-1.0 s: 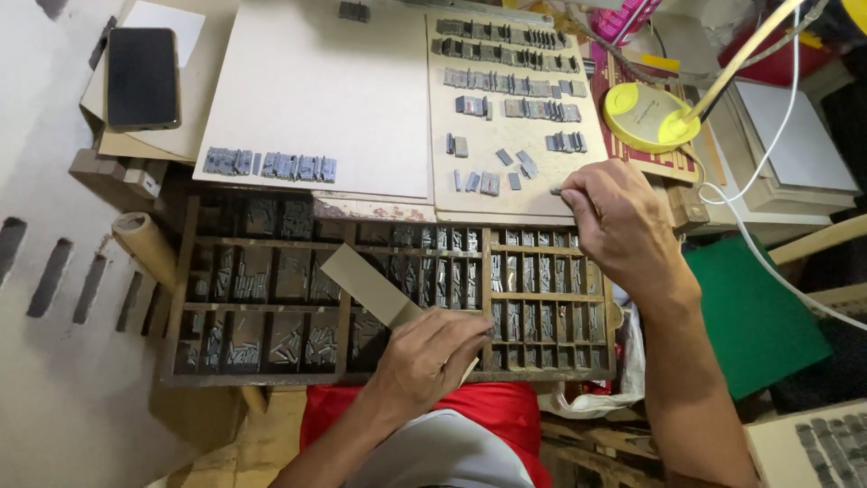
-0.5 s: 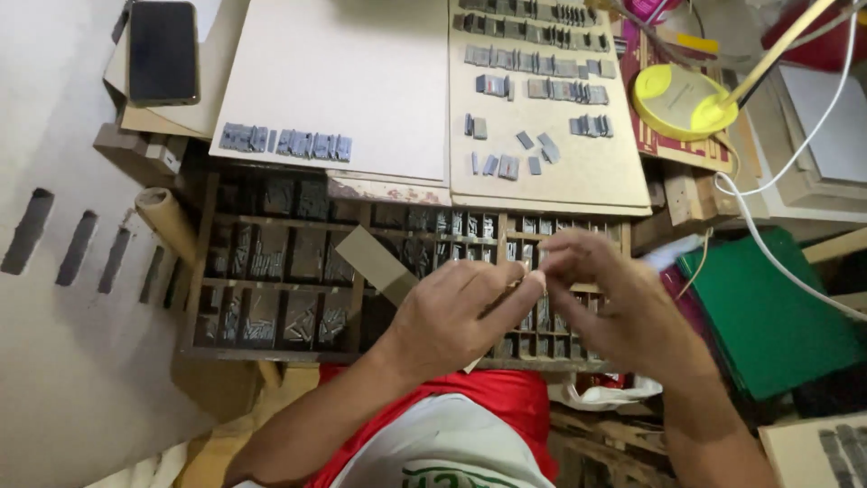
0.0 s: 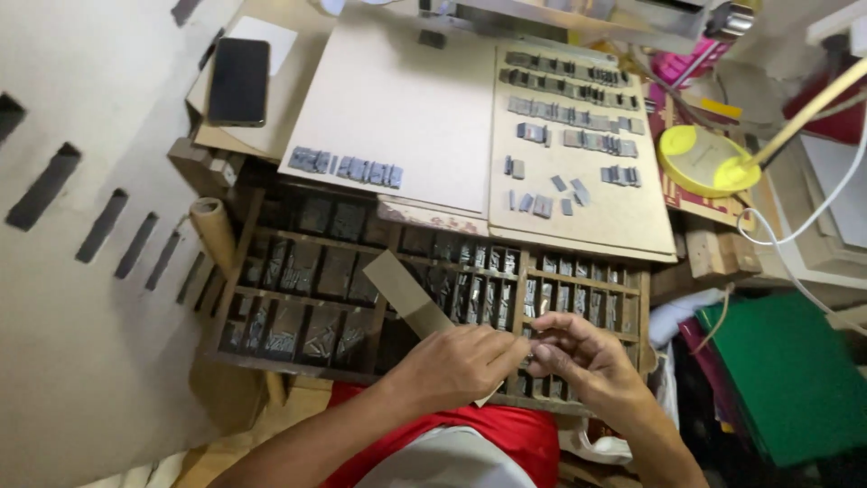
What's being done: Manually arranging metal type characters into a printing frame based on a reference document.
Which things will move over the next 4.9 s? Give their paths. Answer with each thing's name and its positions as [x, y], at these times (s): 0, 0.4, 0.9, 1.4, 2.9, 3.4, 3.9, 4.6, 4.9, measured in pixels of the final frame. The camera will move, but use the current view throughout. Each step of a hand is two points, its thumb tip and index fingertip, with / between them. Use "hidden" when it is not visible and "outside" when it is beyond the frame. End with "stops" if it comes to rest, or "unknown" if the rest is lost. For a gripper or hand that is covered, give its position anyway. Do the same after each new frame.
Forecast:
small bunch of metal type: [530, 348] [535, 324] [542, 291] [550, 247] [410, 340] [473, 350] [480, 360] [502, 381] [503, 378]
bunch of flat gray metal spacers: [570, 194] [570, 194] [568, 230] [565, 268] hidden [458, 168] stops
left hand: [507, 357]/[522, 343] [502, 360]/[506, 344] [533, 307]/[551, 308] [550, 254]/[566, 247] [412, 350]/[419, 336] [470, 357]/[472, 343] [477, 365]/[483, 349] [503, 386]/[508, 374] [506, 385]/[510, 372]
right hand: [543, 353]/[530, 327] [602, 219]/[585, 194] [583, 234]/[568, 212] [582, 285]/[561, 252] [446, 198]/[443, 152] [475, 360]/[471, 338] [483, 368]/[477, 358] [506, 395]/[501, 379] [506, 393]/[502, 376]

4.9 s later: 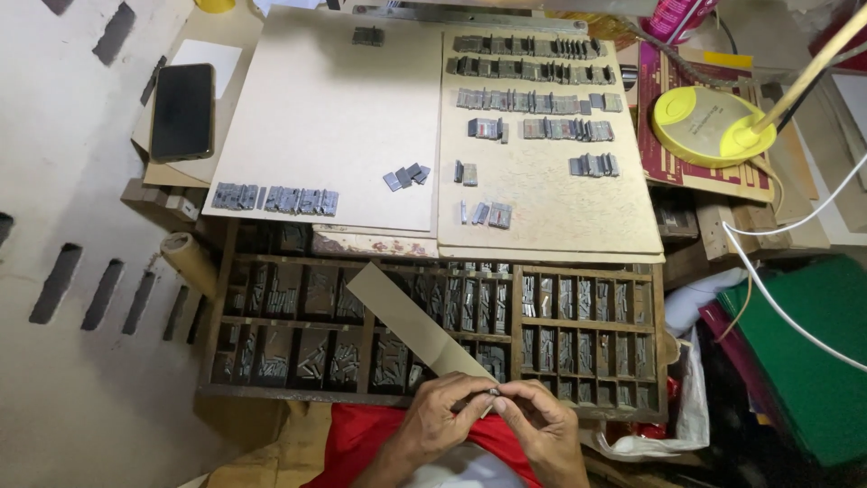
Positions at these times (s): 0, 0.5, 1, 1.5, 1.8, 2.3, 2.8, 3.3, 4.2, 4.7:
small bunch of metal type: [493, 392] [503, 395] [506, 399] [515, 404] [526, 404] [530, 404] [528, 403] [528, 405] [524, 397] [515, 403]
left hand: [495, 400]/[499, 385] [503, 403]/[506, 390] [505, 409]/[510, 394] [514, 414]/[519, 400] [526, 413]/[530, 403] [533, 414]/[538, 404] [528, 415]/[534, 401] [528, 414]/[532, 401] [521, 410]/[528, 396] [511, 407]/[516, 391]
right hand: [498, 407]/[493, 388] [507, 412]/[505, 392] [511, 417]/[509, 396] [519, 419]/[516, 400] [528, 420]/[525, 401] [533, 419]/[531, 401] [532, 420]/[529, 401] [532, 421]/[529, 401] [530, 413]/[529, 397] [519, 413]/[522, 395]

